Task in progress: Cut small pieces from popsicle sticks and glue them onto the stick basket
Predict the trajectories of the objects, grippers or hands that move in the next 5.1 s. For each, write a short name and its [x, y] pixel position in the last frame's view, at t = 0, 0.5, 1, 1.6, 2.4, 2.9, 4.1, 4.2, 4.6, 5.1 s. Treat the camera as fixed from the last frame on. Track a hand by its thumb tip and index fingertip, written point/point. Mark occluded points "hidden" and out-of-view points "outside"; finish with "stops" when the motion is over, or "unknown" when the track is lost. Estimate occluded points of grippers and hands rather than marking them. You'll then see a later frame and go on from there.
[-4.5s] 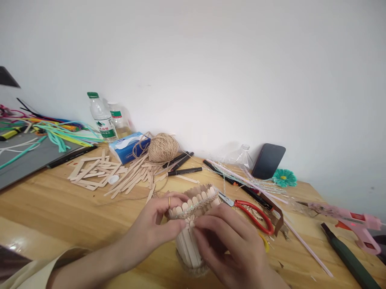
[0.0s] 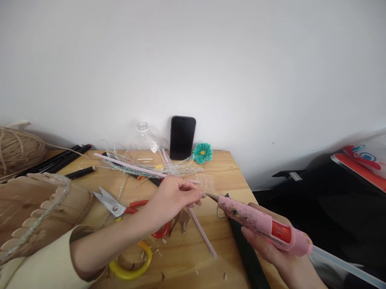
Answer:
popsicle stick basket with twine trim: [39, 215] [39, 215] [39, 215] [39, 215] [39, 215] [39, 215] hidden hidden [19, 240] [9, 249]
pink hot glue gun: hidden hidden [276, 220] [243, 186] stops
small cut popsicle stick piece: [203, 194] [203, 194] [203, 192] [179, 208] outside hidden outside outside hidden hidden
left hand: [203, 193]/[203, 204] [204, 193]/[205, 203] [205, 190]/[205, 197] [181, 208]/[179, 215] outside unknown

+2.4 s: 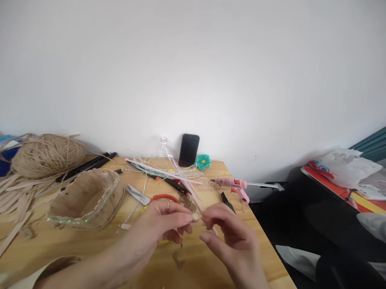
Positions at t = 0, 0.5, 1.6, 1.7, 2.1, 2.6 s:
popsicle stick basket with twine trim: [87, 199] [87, 199] hidden hidden [97, 208] [96, 211]
small cut popsicle stick piece: [195, 217] [165, 234] [111, 214] [103, 211] hidden hidden
left hand: [197, 215]/[195, 223] [162, 233]/[167, 240] unknown
right hand: [199, 230]/[201, 220] [163, 237]/[163, 231] [114, 216]/[110, 217] [108, 212]/[102, 213] [90, 216]/[83, 212] [83, 215]/[78, 212]

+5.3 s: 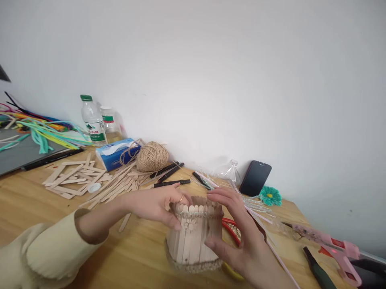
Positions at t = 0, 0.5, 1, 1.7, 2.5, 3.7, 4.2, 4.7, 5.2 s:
popsicle stick basket with twine trim: [194, 234] [197, 243] [193, 265] [190, 276] [198, 259] [202, 274] [202, 274] [205, 279] [206, 288]
left hand: [189, 240]/[184, 229] [185, 250]/[191, 232] [185, 286]/[191, 260] outside/[185, 270] [179, 260]/[188, 251] outside/[187, 285] outside outside/[194, 284] outside
right hand: [204, 235]/[206, 200] [196, 240]/[194, 222] [192, 261]/[192, 246] [191, 270]/[196, 267] [227, 260]/[227, 209] outside/[232, 262] outside/[233, 265] outside/[241, 267] outside/[246, 284]

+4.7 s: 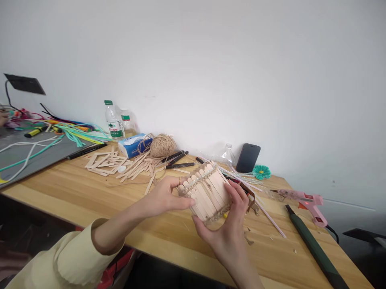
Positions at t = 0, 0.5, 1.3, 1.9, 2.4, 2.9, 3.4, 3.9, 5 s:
popsicle stick basket with twine trim: [206, 193] [206, 195] [207, 194] [200, 190] [198, 197] [196, 197] [198, 195] [196, 192] [192, 187]
left hand: [197, 203]/[200, 196] [197, 202]/[197, 200] [193, 215]/[200, 176] [193, 197]/[193, 180] [195, 205]/[187, 182] [198, 207]/[186, 181] [199, 206]/[185, 180] [198, 202]/[183, 178] [194, 195]/[182, 173]
right hand: [198, 209]/[224, 182] [199, 212]/[226, 186] [200, 210]/[228, 185] [197, 224]/[225, 193] [216, 204]/[214, 201] [210, 201]/[205, 202] [211, 200]/[210, 207] [209, 195]/[209, 200] [215, 197]/[205, 205]

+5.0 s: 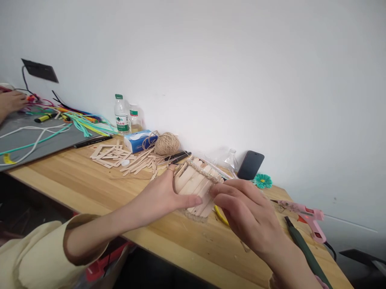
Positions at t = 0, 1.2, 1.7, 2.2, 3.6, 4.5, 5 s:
popsicle stick basket with twine trim: [197, 188] [193, 180] [184, 174] [191, 177] [205, 216] stops
left hand: [200, 196]/[188, 173] [194, 190]/[177, 166] [189, 185]/[163, 164] [190, 183]/[172, 167] [183, 193]/[187, 196] [186, 196]/[191, 201] [186, 193]/[189, 198]
right hand: [222, 200]/[211, 207] [211, 192]/[206, 185] [205, 188]/[205, 184] [207, 185]/[201, 187] [217, 223]/[214, 194] [212, 221]/[214, 192] [213, 219]/[213, 193]

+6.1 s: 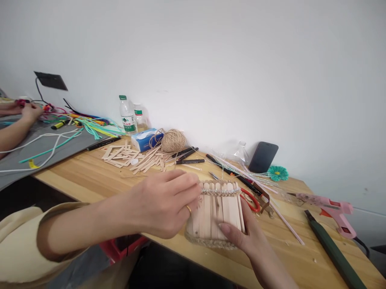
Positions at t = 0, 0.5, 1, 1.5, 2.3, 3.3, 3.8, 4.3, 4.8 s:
popsicle stick basket with twine trim: [215, 214] [214, 217] [203, 215] [200, 223] [196, 215] [199, 220] [198, 209] [202, 204] [206, 205]
left hand: [195, 198]/[189, 205] [186, 168]/[187, 174] [192, 218]/[195, 209] [192, 224]/[189, 216] [195, 224]/[188, 221] [197, 220]/[195, 211] [199, 216]/[199, 207] [203, 213]/[201, 205] [197, 205]/[195, 196]
right hand: [218, 216]/[223, 191] [224, 217]/[222, 188] [242, 204]/[239, 191] [246, 212]/[253, 236] [211, 215]/[201, 218] [231, 190]/[237, 208] [208, 203]/[203, 209] [217, 195]/[213, 203] [242, 187]/[240, 190]

